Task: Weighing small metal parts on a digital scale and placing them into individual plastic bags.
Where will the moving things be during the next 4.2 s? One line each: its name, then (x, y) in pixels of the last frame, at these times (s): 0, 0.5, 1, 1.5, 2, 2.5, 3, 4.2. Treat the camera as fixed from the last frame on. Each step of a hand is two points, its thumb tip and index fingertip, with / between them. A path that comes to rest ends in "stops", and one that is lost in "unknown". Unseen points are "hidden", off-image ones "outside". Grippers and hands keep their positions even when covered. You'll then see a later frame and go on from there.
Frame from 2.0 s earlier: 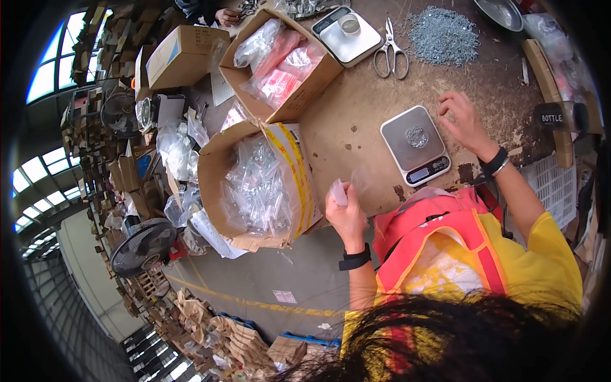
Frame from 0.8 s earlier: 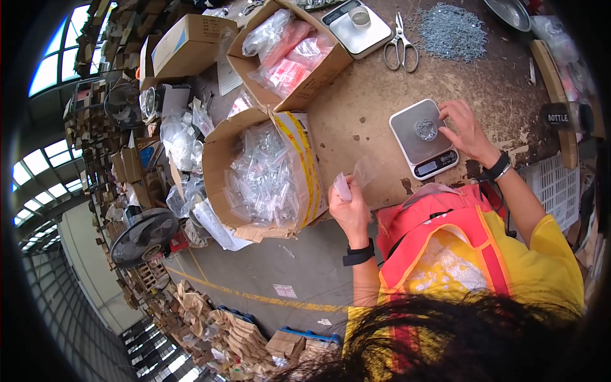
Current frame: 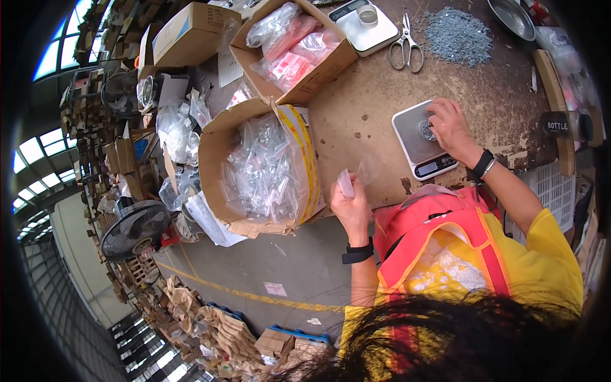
right hand: (434, 127)/(435, 123) (442, 116)/(444, 107) (463, 125)/(464, 109) (449, 137)/(451, 109) (431, 143)/(428, 104) (429, 143)/(424, 111) (443, 134)/(445, 115) (433, 134)/(434, 126)

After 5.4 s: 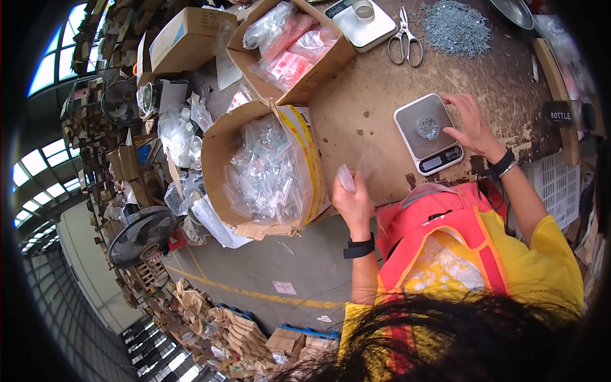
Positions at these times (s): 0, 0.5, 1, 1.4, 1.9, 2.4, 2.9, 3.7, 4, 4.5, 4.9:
small clear cup: (428, 129) (426, 125) (404, 159) (405, 158) (395, 144) (503, 60) (492, 60) (424, 125) stops
bundle of empty zip bags: (347, 179) (352, 174) (387, 166) (387, 169) (383, 164) (362, 166) (358, 166) (369, 166) (373, 167) (373, 165) (384, 162)
small clear zip bag: (367, 163) (369, 161) (392, 151) (394, 151) (389, 147) (383, 156) (383, 156) (389, 160) (389, 160) (391, 157) (393, 155)
left hand: (357, 174)/(354, 175) (363, 169)/(360, 172) (390, 163)/(385, 155) (394, 166)/(392, 164) (392, 163)/(392, 158) (372, 163)/(374, 155) (371, 162)/(378, 157) (380, 164)/(385, 159) (387, 163)/(384, 155) (380, 158)/(381, 157) (394, 158)/(393, 156)
right hand: (452, 128)/(448, 98) (433, 140)/(422, 112) (407, 178)/(398, 147) (405, 175)/(407, 144) (396, 155)/(413, 138) (496, 64)/(499, 48) (487, 65)/(496, 50) (417, 164)/(407, 152) (401, 162)/(399, 157) (402, 154)/(401, 146) (400, 156)/(400, 145)

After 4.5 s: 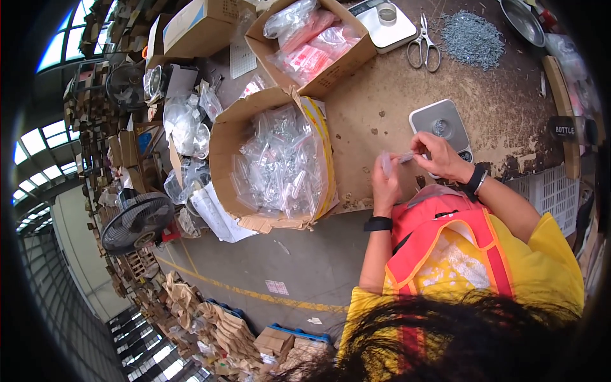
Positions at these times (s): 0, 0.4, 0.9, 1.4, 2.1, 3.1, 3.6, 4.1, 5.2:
bundle of empty zip bags: (386, 164) (397, 162) (394, 164) (246, 231) (363, 170) (387, 166) (368, 171) (383, 166) (383, 167)
left hand: (393, 158)/(394, 157) (407, 160)/(406, 157) (401, 160)/(401, 160) (250, 206)/(250, 208) (378, 164)/(373, 166) (373, 145)/(383, 142) (350, 155)/(359, 149) (397, 152)/(397, 158) (397, 160)/(396, 161)
right hand: (417, 156)/(416, 147) (414, 157)/(415, 147) (419, 156)/(421, 152) (465, 126)/(468, 122) (441, 135)/(444, 129) (419, 161)/(422, 158) (442, 130)/(444, 134) (439, 132)/(440, 134) (452, 157)/(457, 153)

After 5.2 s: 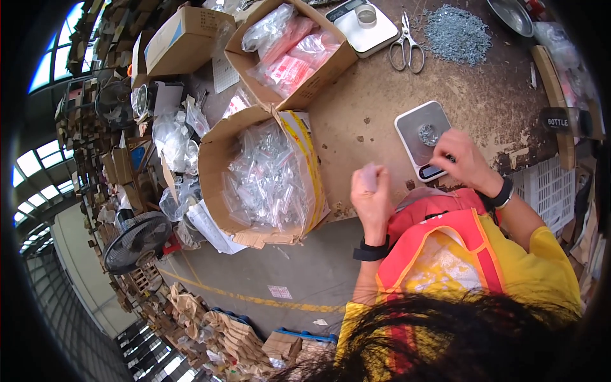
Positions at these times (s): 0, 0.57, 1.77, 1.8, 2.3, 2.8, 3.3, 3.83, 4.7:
small clear cup: (428, 134) (428, 134) (428, 134) (428, 134) (428, 134) (428, 134) (428, 134) (428, 134) (410, 167)
bundle of empty zip bags: (368, 178) (359, 183) (358, 181) (357, 181) (352, 183) (350, 183) (352, 183) (353, 181) (385, 176)
small clear zip bag: (406, 167) hidden hidden hidden (371, 171) (371, 168) (373, 169) (373, 168) (396, 165)
left hand: (382, 169)/(382, 170) (373, 175)/(372, 175) (370, 175)/(369, 175) (370, 175)/(369, 175) (364, 177)/(363, 176) (364, 177)/(361, 180) (366, 178)/(363, 182) (366, 176)/(363, 180) (392, 171)/(389, 170)
right hand: (439, 162)/(445, 157) (428, 134)/(430, 131) (430, 136)/(431, 133) (431, 136)/(432, 133) (465, 112)/(466, 99) (453, 132)/(456, 124) (431, 134)/(432, 132) (443, 126)/(445, 98) (409, 185)/(407, 156)

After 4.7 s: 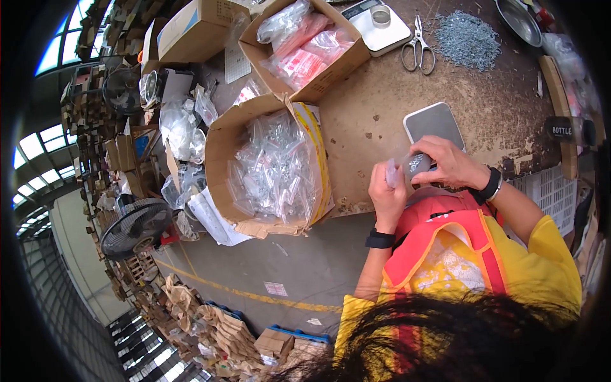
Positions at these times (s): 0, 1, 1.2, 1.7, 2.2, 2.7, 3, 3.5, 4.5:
small clear cup: (418, 164) (452, 107) (494, 87) (494, 76) (442, 125) (438, 129) stops
bundle of empty zip bags: (391, 173) (379, 165) (369, 171) (367, 172) (372, 165) (381, 169) (376, 171) (383, 170) (385, 172)
small clear zip bag: (403, 162) (397, 163) (390, 165) (391, 166) (393, 161) (401, 171) stops
left hand: (399, 169)/(396, 167) (390, 165)/(388, 158) (383, 170)/(384, 163) (381, 169)/(385, 164) (385, 164)/(387, 156) (395, 167)/(395, 163) (389, 169)/(388, 165) (393, 167)/(392, 166) (396, 172)/(396, 171)
right hand: (416, 182)/(415, 154) (448, 117)/(448, 97) (490, 95)/(495, 76) (487, 76)/(497, 67) (444, 140)/(442, 112) (410, 176)/(403, 169) (412, 165)/(409, 158) (415, 162)/(413, 150) (411, 168)/(410, 161)

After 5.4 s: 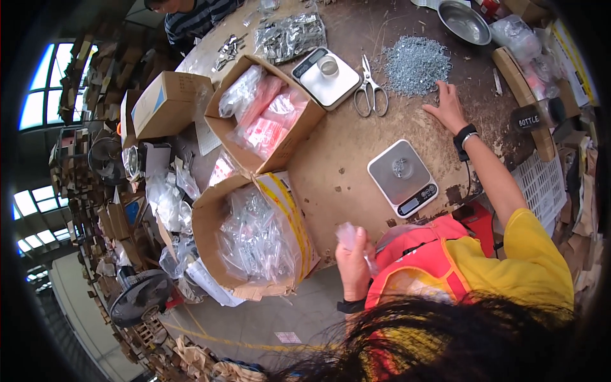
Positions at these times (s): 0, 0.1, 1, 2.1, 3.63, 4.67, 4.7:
bundle of empty zip bags: (347, 237) (353, 233) (341, 219) (350, 208) (347, 229) (332, 233) (332, 233)
small clear zip bag: hidden hidden hidden (370, 204) hidden (347, 225) (347, 224)
left hand: (360, 229)/(365, 238) (365, 227)/(371, 236) (342, 208)/(351, 210) (365, 206)/(361, 200) (357, 223)/(355, 223) (344, 226)/(344, 227) (343, 227)/(343, 227)
right hand: (428, 102)/(440, 86) (426, 96)/(433, 82) (408, 168)/(407, 161) (384, 201)/(384, 197) (405, 167)/(405, 162) (428, 156)/(429, 151) (428, 158)/(430, 152)

